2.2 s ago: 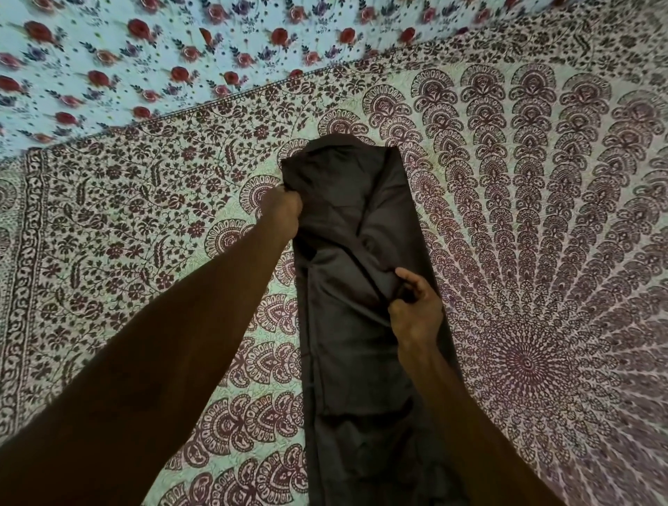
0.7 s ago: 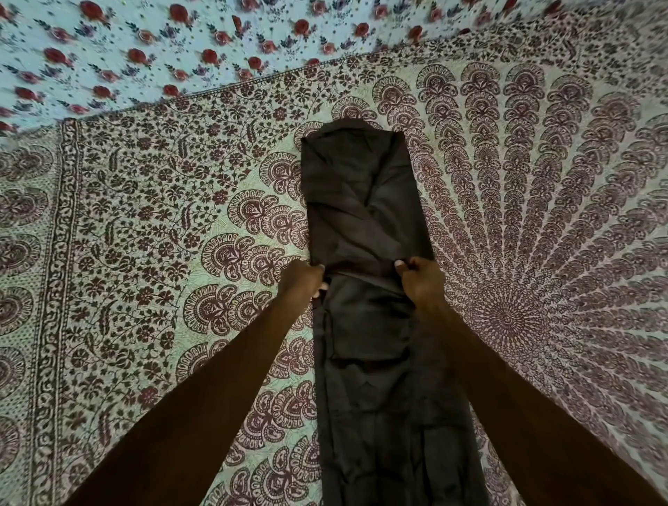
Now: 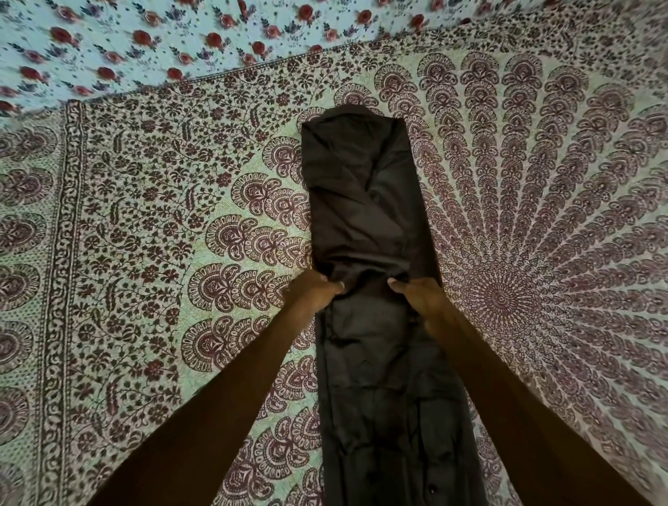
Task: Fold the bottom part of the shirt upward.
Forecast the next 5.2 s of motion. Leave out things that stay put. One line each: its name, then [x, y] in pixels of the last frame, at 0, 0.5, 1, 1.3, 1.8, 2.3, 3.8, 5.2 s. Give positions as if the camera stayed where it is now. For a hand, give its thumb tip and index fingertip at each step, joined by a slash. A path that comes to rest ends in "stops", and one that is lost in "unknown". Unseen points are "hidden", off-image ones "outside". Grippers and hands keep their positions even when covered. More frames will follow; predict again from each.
dark brown button-up shirt: [378, 297] [381, 314] [383, 326] [384, 323] [380, 316] [380, 331] [369, 259] [371, 249]
left hand: [348, 284]/[330, 299] [342, 319]/[336, 324] [359, 345]/[344, 342] [359, 400]/[346, 393] [352, 437]/[331, 427] [335, 412]/[312, 373] [325, 135]/[318, 142] [336, 195]/[324, 174]
right hand: [385, 279]/[393, 285] [391, 311]/[400, 312] [383, 371]/[389, 358] [384, 377]/[387, 368] [395, 446]/[404, 423] [399, 432]/[416, 403] [338, 202]/[350, 178] [353, 235]/[371, 206]

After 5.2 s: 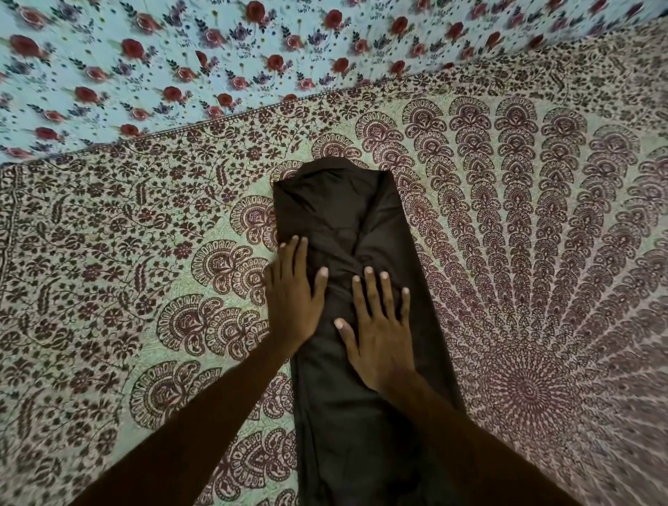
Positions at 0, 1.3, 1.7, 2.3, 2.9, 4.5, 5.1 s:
dark brown button-up shirt: [363, 334] [388, 438] [385, 443] [393, 476] [368, 339] [361, 311] [364, 312]
left hand: [318, 267]/[303, 242] outside/[361, 496] unknown
right hand: [341, 317]/[360, 278] outside/[443, 505] outside outside [461, 381]/[459, 396] [464, 362]/[436, 335] [439, 347]/[428, 338]

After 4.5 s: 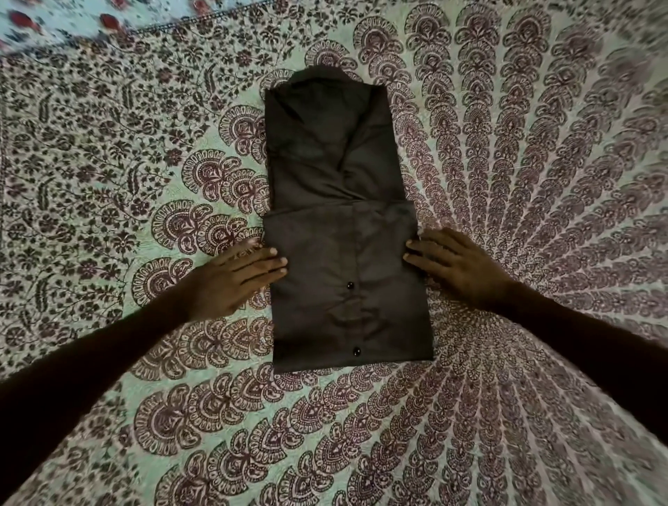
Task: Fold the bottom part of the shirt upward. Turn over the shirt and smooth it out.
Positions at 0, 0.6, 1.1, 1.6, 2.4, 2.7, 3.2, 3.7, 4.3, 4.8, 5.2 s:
dark brown button-up shirt: [342, 224] [343, 221] [328, 139] [328, 141] [332, 322] [372, 447] [363, 431] [349, 433] [342, 423] stops
right hand: [431, 274]/[408, 247] [407, 255]/[399, 247] [394, 140]/[392, 154] [373, 148]/[396, 156] [391, 342]/[391, 318] [444, 475]/[448, 407] [307, 503]/[303, 438] [443, 435]/[441, 411] [427, 442]/[431, 438] [411, 468]/[418, 467] [434, 426]/[432, 426]

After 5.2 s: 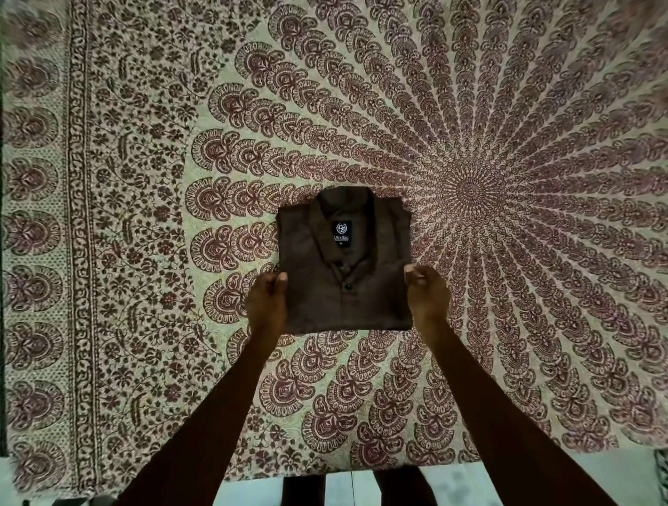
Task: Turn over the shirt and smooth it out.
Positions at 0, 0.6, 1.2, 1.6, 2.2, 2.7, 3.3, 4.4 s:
dark brown button-up shirt: [344, 264] [341, 260] [343, 253] [339, 251] [342, 253] [310, 275] [50, 423] [55, 422]
left hand: [280, 274]/[279, 281] [276, 220]/[278, 227] [298, 227]/[289, 205] [317, 265]/[299, 236] [299, 251]/[279, 258] [258, 268]/[251, 263] outside [32, 444]/[13, 413]
right hand: [414, 268]/[412, 274] [403, 211]/[402, 212] [403, 209]/[407, 215] [388, 257]/[400, 237] [388, 252]/[409, 248] [360, 265]/[364, 257] [78, 417]/[134, 382] [81, 445]/[110, 412]

